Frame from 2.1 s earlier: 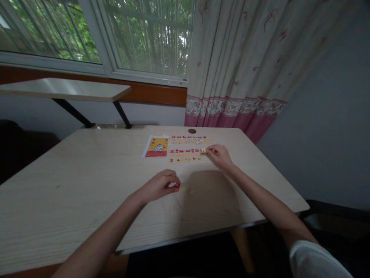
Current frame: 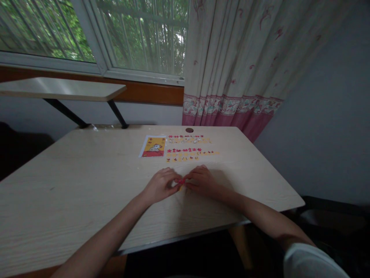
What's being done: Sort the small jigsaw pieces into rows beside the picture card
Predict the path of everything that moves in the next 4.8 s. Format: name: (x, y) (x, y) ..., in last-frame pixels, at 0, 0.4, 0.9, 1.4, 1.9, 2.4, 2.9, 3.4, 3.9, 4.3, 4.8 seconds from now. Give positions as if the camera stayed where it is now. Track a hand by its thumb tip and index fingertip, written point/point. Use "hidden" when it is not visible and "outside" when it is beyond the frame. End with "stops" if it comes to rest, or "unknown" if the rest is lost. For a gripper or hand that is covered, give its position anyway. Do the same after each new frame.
red jigsaw piece: (182, 181) (186, 174) (199, 157) (205, 149) stops
yellow jigsaw piece: (181, 188) (181, 188) (181, 188) (181, 188) (181, 188) (181, 185) (183, 182) (185, 176) (218, 142) (216, 141) (214, 142)
red jigsaw piece with a pale back: (188, 192) (188, 192) (188, 192) (188, 192) (188, 192) (188, 192) (188, 192) (188, 192) (188, 192) (188, 191) (185, 178)
left hand: (179, 185)/(181, 182) (179, 183)/(181, 176) (179, 184)/(180, 182) (179, 184)/(180, 183) (181, 194)/(180, 185) (180, 187)/(182, 186) (179, 183)/(181, 184) (179, 181)/(182, 176) (187, 188)/(187, 185) (190, 192)/(188, 187) (185, 182)/(187, 179)
right hand: (185, 184)/(185, 181) (190, 175)/(190, 172) (202, 158)/(203, 155) (207, 149)/(207, 148) (207, 151)/(206, 150) (190, 181)/(187, 180) (188, 184)/(186, 183) (192, 174)/(191, 174) (219, 142)/(219, 143) (219, 142)/(218, 143) (198, 163)/(197, 164)

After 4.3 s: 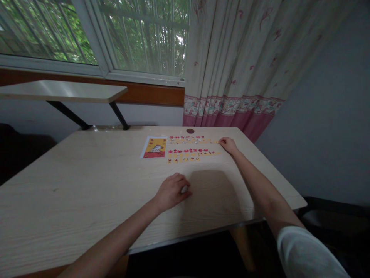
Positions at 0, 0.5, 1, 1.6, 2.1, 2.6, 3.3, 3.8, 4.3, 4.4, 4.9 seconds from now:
red jigsaw piece with a pale back: (189, 192) (186, 179) (188, 178) (187, 173) (185, 175) (196, 164) (213, 145) (211, 149) stops
left hand: (191, 193)/(190, 188) (186, 183)/(188, 180) (186, 177)/(184, 178) (186, 175)/(186, 172) (185, 176)/(185, 171) (183, 176)/(183, 173) (183, 178)/(183, 180) (183, 178)/(183, 180) (183, 179)/(183, 181) (183, 179)/(183, 181) (163, 155)/(163, 157)
right hand: (219, 142)/(219, 143) (199, 164)/(198, 165) (188, 182)/(188, 179) (191, 177)/(190, 175) (190, 179)/(190, 172) (198, 167)/(198, 163) (213, 148)/(214, 145) (212, 150)/(212, 149) (212, 150)/(212, 149) (212, 150)/(212, 149) (198, 167)/(198, 167)

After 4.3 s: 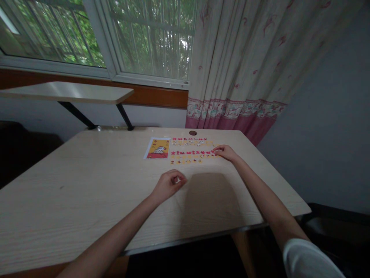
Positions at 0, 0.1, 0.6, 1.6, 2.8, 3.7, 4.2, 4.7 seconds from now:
yellow jigsaw piece with a red spot: (195, 161) (195, 161) (195, 161) (195, 161) (195, 161) (195, 161) (194, 161) (194, 174)
left hand: (186, 180)/(185, 182) (186, 180)/(185, 183) (166, 156)/(166, 158) (147, 157)/(147, 154) (145, 163)/(144, 159) (146, 163)/(145, 160) (151, 161)/(151, 160) (181, 178)/(183, 177)
right hand: (214, 153)/(214, 151) (214, 153)/(214, 151) (201, 169)/(200, 169) (199, 183)/(195, 179) (199, 182)/(195, 178) (197, 175)/(194, 163) (196, 173)/(194, 164) (198, 175)/(193, 172)

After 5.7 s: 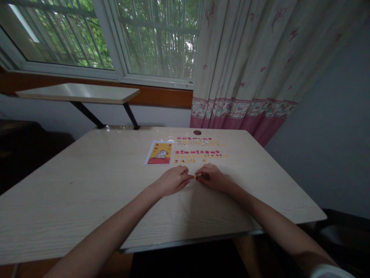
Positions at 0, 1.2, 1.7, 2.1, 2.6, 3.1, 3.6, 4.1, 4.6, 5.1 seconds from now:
yellow jigsaw piece with a red spot: (197, 178) (208, 174) (211, 175) (210, 171) stops
left hand: (189, 182)/(193, 179) (171, 165)/(171, 163) (171, 165)/(172, 162) (171, 165)/(172, 162) (171, 164)/(171, 162) (170, 164)/(171, 162) (170, 164)/(171, 161) (170, 164)/(171, 161) (171, 164)/(172, 162) (174, 166)/(176, 163)
right hand: (199, 179)/(197, 176) (206, 178)/(206, 175) (214, 174)/(212, 173) (213, 170)/(213, 170) (213, 170)/(209, 169) (212, 173)/(211, 171) (220, 162)/(218, 160) (216, 164)/(214, 160) (216, 164)/(215, 162) (215, 164)/(216, 162)

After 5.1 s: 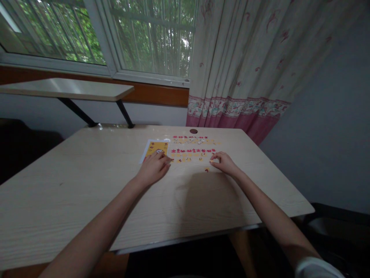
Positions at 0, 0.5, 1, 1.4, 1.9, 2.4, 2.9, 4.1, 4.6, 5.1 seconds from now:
yellow jigsaw piece with a red patch: (211, 161) (195, 167) (191, 172) (177, 170) (177, 171) (179, 172) stops
plain yellow jigsaw piece: (222, 154) (222, 154) (222, 154) (222, 154) (222, 154) (222, 154) (222, 154) hidden (221, 155) (198, 162)
left hand: (170, 165)/(172, 162) (188, 170)/(189, 171) (191, 174)/(190, 173) (174, 169)/(177, 167) (174, 170)/(177, 169) (177, 172)/(177, 170) (176, 171)/(178, 169) (174, 167)/(173, 167) (173, 166)/(173, 167) (185, 170)/(187, 171)
right hand: (212, 163)/(212, 161) (197, 169)/(196, 166) (195, 172)/(194, 169) (212, 164)/(210, 163) (206, 171)/(205, 169) (205, 171)/(204, 169) (206, 170)/(205, 169) (212, 162)/(210, 160) (222, 157)/(218, 155) (200, 165)/(197, 162)

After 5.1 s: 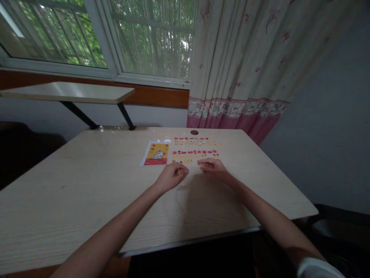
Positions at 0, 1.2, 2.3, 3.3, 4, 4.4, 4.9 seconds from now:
plain yellow jigsaw piece: (199, 163) (193, 167) (187, 173) stops
left hand: (186, 171)/(188, 173) (178, 168)/(180, 169) (180, 174)/(181, 173) (176, 177)/(185, 174) (176, 177)/(185, 174) (175, 173)/(181, 171) (166, 164)/(168, 163)
right hand: (201, 166)/(198, 163) (198, 168)/(198, 169) (192, 177)/(186, 175) (206, 173)/(204, 171) (205, 173)/(203, 170) (206, 168)/(204, 165) (197, 156)/(195, 156)

